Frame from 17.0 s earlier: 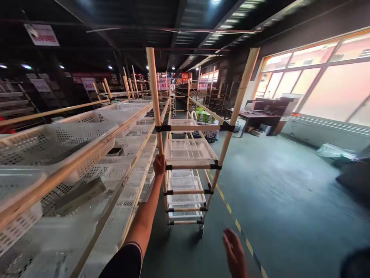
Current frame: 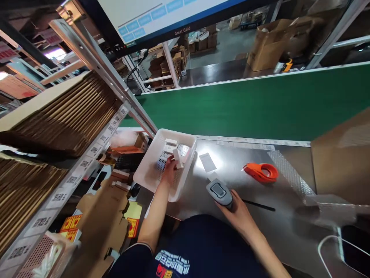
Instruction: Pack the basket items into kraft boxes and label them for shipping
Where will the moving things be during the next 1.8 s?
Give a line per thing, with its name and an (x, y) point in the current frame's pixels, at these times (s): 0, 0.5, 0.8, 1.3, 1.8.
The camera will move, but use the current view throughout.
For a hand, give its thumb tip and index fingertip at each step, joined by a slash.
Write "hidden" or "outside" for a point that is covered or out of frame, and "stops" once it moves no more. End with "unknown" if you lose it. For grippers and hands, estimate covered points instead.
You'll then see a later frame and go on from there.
gray barcode scanner: (220, 192) (229, 194) (240, 198) (216, 191) (235, 191)
small white packet: (178, 158) (215, 168) (218, 187) stops
small white packet: hidden hidden hidden (197, 162) (215, 173)
left hand: (179, 161)/(177, 157) (211, 168)/(210, 164) (178, 150)/(171, 143) (187, 159)/(193, 160) (213, 175)/(212, 170)
right hand: (217, 200)/(218, 195) (227, 202)/(227, 195) (235, 203)/(238, 201) (217, 203)/(216, 191) (231, 198)/(232, 191)

